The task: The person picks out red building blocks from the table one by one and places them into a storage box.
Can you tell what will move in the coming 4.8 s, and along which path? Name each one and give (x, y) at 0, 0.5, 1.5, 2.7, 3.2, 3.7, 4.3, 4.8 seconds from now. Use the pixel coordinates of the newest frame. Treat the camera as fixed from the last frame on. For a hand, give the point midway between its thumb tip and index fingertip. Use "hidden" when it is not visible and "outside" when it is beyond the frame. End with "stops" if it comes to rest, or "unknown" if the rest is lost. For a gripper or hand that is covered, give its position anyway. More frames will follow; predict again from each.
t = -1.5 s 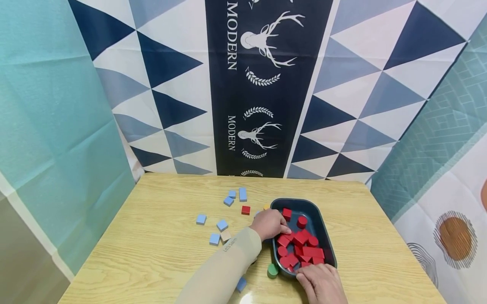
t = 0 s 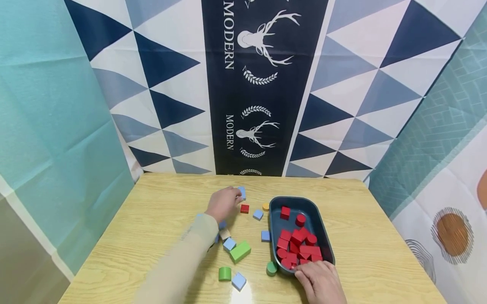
small red square block: (244, 209) (246, 211) (247, 206) hidden hidden hidden (287, 226) (283, 225)
left hand: (251, 200) (256, 212) (257, 208) (293, 219) stops

